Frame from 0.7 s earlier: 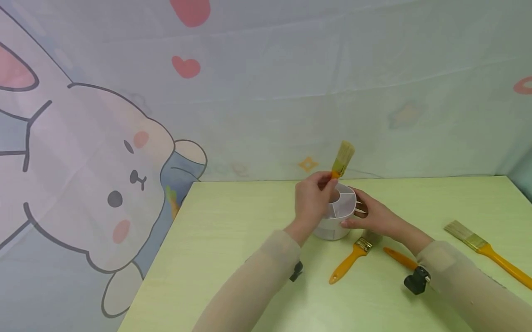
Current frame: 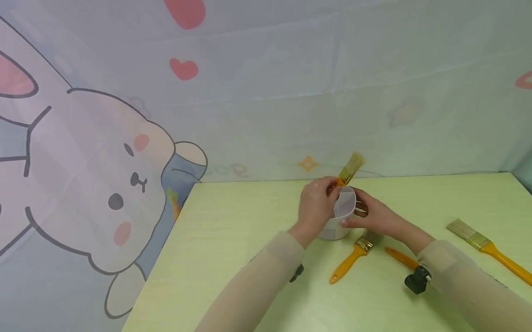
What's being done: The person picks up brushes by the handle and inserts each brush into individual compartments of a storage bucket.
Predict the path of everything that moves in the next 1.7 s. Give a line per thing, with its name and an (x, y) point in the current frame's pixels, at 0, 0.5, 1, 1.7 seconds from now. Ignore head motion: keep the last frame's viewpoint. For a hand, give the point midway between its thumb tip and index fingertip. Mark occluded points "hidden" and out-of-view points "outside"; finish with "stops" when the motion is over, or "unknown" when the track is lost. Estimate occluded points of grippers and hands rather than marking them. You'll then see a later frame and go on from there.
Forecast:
small paintbrush with orange handle: (341, 183) (332, 193) stops
left hand: (334, 183) (326, 178) (315, 168) (304, 180)

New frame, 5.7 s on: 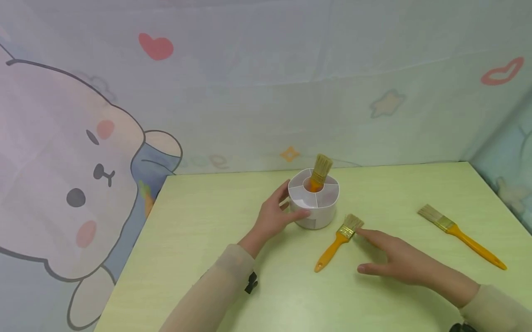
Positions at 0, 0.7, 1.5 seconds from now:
right hand: (350, 244) (337, 245) (336, 251)

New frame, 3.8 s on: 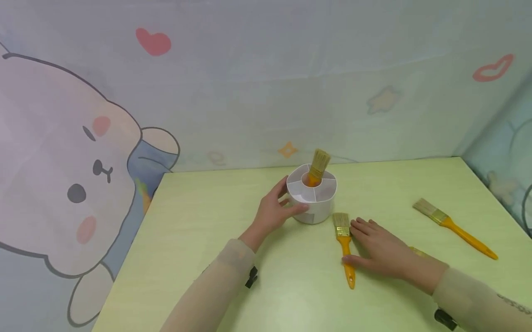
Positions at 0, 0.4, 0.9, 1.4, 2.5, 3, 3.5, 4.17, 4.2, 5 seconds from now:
small paintbrush with orange handle: (345, 245) (342, 245) (348, 247) (349, 247) (347, 244) (346, 241) (347, 215) (329, 179) (328, 178) (317, 184)
right hand: (340, 238) (335, 240) (342, 241) (342, 241) (341, 238) (341, 235) (341, 214) (323, 182) (322, 182) (312, 185)

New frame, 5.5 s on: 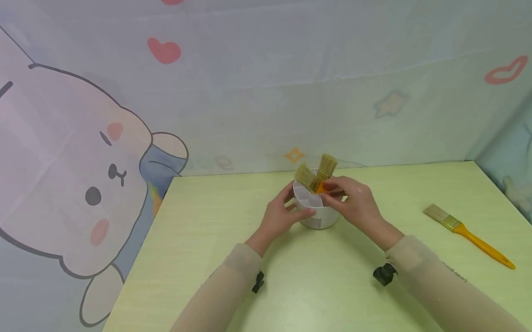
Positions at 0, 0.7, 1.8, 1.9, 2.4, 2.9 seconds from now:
small paintbrush with orange handle: (321, 189) (327, 196) (325, 201) stops
right hand: (317, 191) (319, 190) (327, 195) (330, 195) (351, 196) (365, 202)

